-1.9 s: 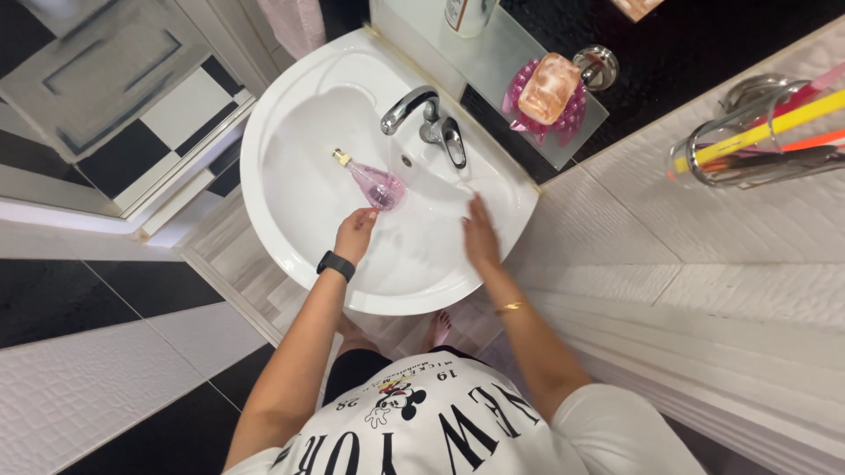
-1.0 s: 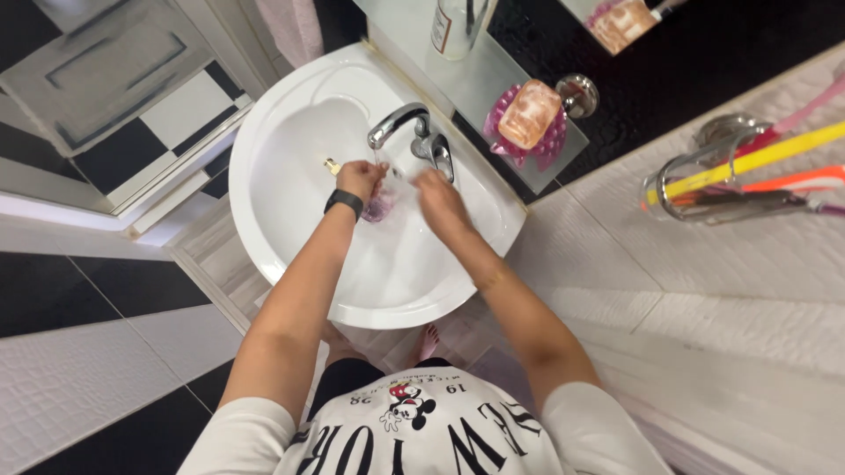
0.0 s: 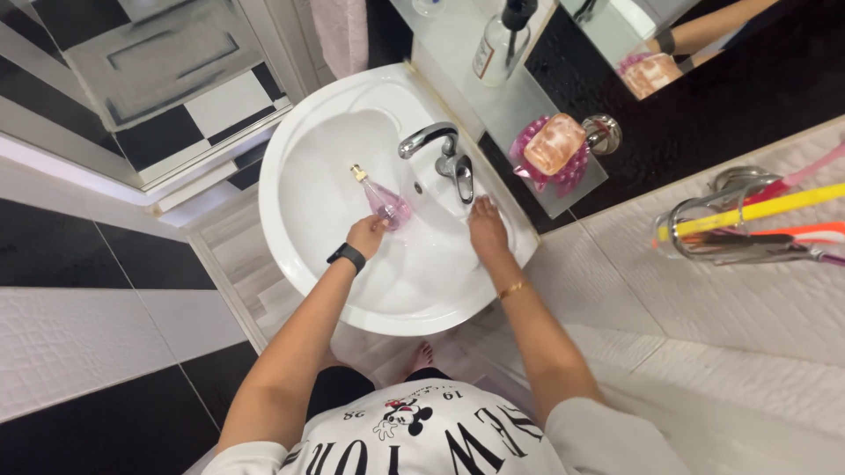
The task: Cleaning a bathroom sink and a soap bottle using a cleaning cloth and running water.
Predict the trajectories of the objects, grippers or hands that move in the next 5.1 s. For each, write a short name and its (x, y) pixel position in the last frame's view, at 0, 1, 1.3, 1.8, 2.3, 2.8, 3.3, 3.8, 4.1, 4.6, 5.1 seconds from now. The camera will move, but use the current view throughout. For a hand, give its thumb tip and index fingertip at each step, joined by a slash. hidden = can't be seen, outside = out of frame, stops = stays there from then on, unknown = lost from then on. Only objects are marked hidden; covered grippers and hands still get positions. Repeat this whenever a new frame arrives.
left hand: (387, 221)/(382, 219) (378, 188)/(397, 177) (395, 162)/(400, 164) (434, 158)/(466, 162) (392, 86)/(422, 85) (386, 177)/(388, 181) (375, 169)/(383, 174) (365, 105)/(394, 86) (368, 84)/(395, 67) (380, 87)/(407, 90) (381, 79)/(403, 86)
right hand: (472, 218)/(476, 203) (403, 162)/(393, 176) (397, 187)/(398, 191) (351, 176)/(354, 182) (380, 163)/(384, 167) (417, 166)/(408, 160) (387, 161)/(393, 162) (363, 165)/(366, 166) (333, 117)/(349, 117) (313, 70)/(342, 72) (380, 75)/(400, 64)

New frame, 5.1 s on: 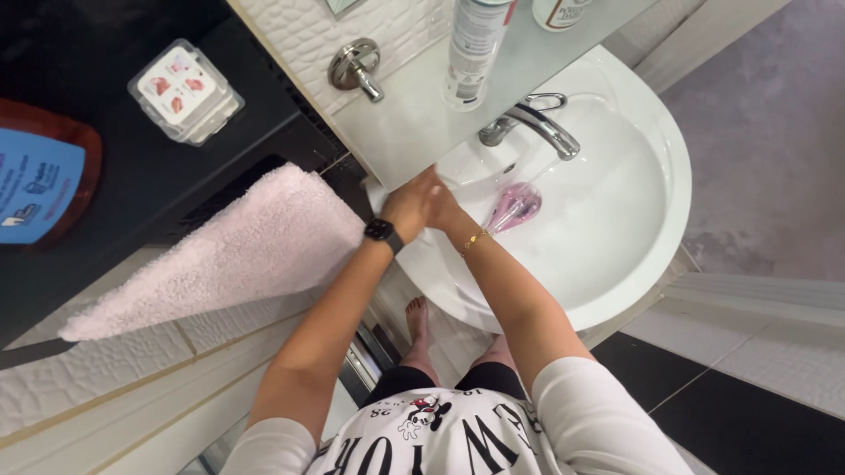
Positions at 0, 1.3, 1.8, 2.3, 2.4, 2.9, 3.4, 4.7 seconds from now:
left hand: (440, 193)/(439, 169) (481, 184)/(476, 140) (472, 215)/(485, 185) (464, 252)/(458, 212) (484, 262)/(483, 227) (455, 202)/(451, 164) (455, 206)/(455, 173) (513, 215)/(508, 180)
right hand: (435, 194)/(428, 166) (493, 177)/(499, 165) (521, 136)/(501, 136) (528, 146)/(507, 150) (533, 146)/(514, 151) (532, 144)/(512, 143) (588, 131)/(601, 105) (613, 150)/(592, 115)

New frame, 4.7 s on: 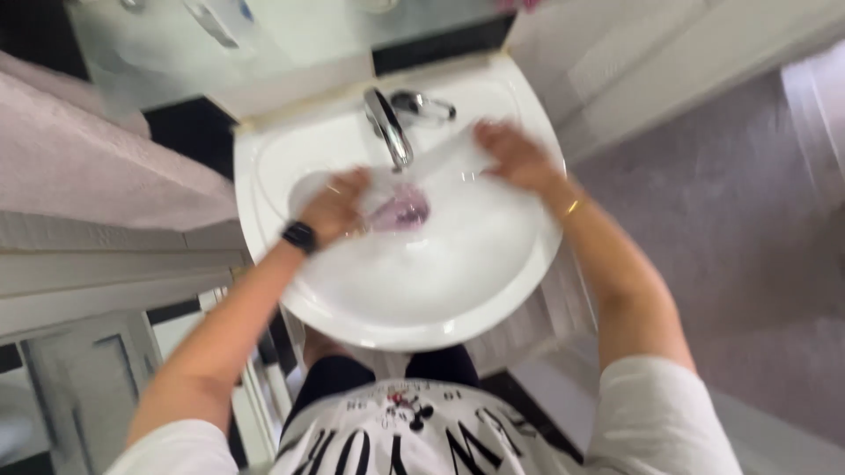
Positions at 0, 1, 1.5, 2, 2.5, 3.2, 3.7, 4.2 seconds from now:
left hand: (359, 213)/(364, 175) (283, 224)/(290, 189) (328, 334)/(347, 292) (435, 287)/(440, 271) (426, 168)/(426, 180) (367, 235)/(367, 227) (296, 212)/(302, 211) (243, 151)/(256, 143)
right hand: (479, 179)/(469, 137) (317, 274)/(355, 271) (401, 151)/(388, 160) (376, 146)/(374, 167) (417, 165)/(413, 168) (405, 201)/(413, 204) (299, 218)/(300, 196) (229, 171)/(257, 139)

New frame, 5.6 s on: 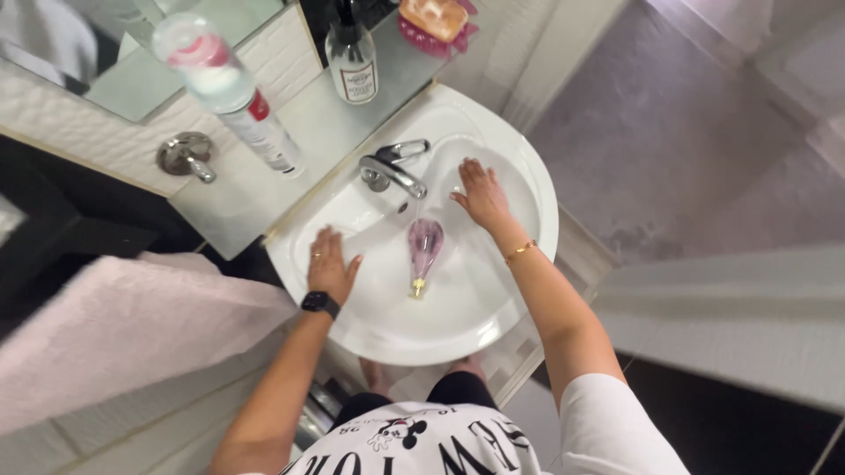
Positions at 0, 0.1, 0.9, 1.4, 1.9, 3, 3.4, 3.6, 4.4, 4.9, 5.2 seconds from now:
pink soap bottle with gold pump: (424, 251) (424, 251) (424, 251) (424, 251) (428, 239) (449, 204) (399, 217) (364, 221) (333, 205) stops
left hand: (361, 257)/(339, 241) (360, 252)/(329, 224) (364, 247)/(329, 218) (368, 249)/(329, 216) (440, 259)/(405, 251) (401, 193)/(422, 195) (388, 210)/(374, 199) (359, 209)/(343, 205) (331, 207)/(311, 191) (334, 294)/(314, 269) (341, 297)/(317, 270)
right hand: (450, 192)/(461, 164) (461, 179)/(471, 141) (448, 164)/(422, 129) (421, 178)/(396, 148) (422, 210)/(411, 210) (470, 179)/(457, 190) (418, 195)/(416, 207) (406, 193)/(406, 207) (413, 201)/(409, 206) (359, 244)/(356, 255) (409, 200)/(407, 210)

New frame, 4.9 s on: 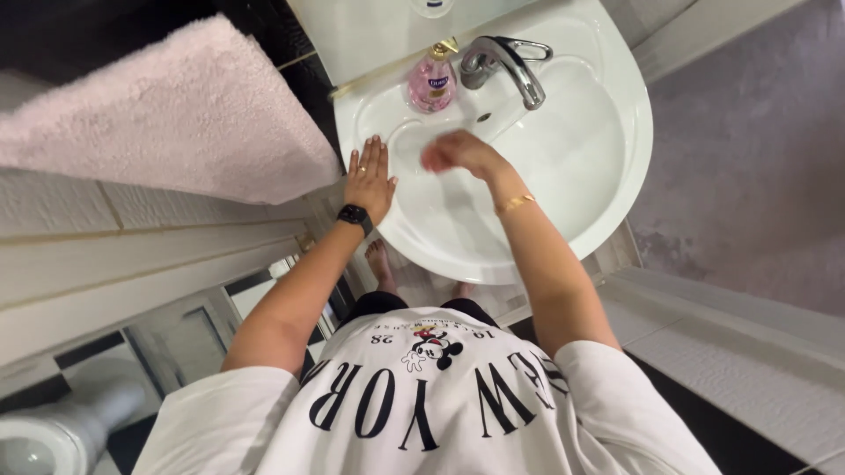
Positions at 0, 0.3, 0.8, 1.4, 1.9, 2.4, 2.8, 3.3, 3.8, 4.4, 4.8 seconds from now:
left hand: (395, 179)/(385, 145) (402, 185)/(389, 147) (429, 223)/(415, 184) (481, 235)/(453, 204) (465, 232)/(444, 206) (455, 230)/(435, 206) (440, 233)/(412, 219) (463, 233)/(431, 235) (458, 234)/(429, 236) (454, 247)/(424, 250) (453, 246)/(423, 249)
right hand: (440, 138)/(431, 149) (506, 114)/(501, 123) (496, 228)/(531, 202) (601, 118)/(628, 77) (521, 246)/(528, 225) (492, 121)/(490, 129) (464, 117)/(469, 121) (465, 136)/(466, 148) (436, 106)/(432, 110) (438, 130)/(429, 133) (438, 143)/(432, 148)

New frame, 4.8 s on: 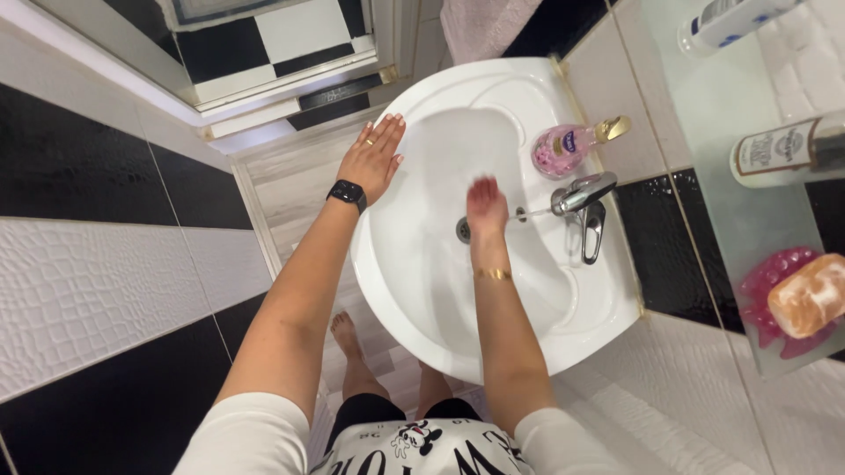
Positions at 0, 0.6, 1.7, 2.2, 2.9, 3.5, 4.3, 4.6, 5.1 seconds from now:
left hand: (402, 156)/(402, 120) (391, 161)/(390, 127) (406, 159)/(400, 122) (393, 185)/(379, 148) (396, 189)/(382, 154) (400, 187)/(387, 152) stops
right hand: (497, 182)/(492, 175) (409, 131)/(435, 124) (437, 194)/(459, 165) (425, 142)/(463, 132) (395, 223)/(403, 197) (430, 291)/(430, 261) (493, 263)/(498, 229) (434, 293)/(448, 270) (474, 253)/(495, 221)

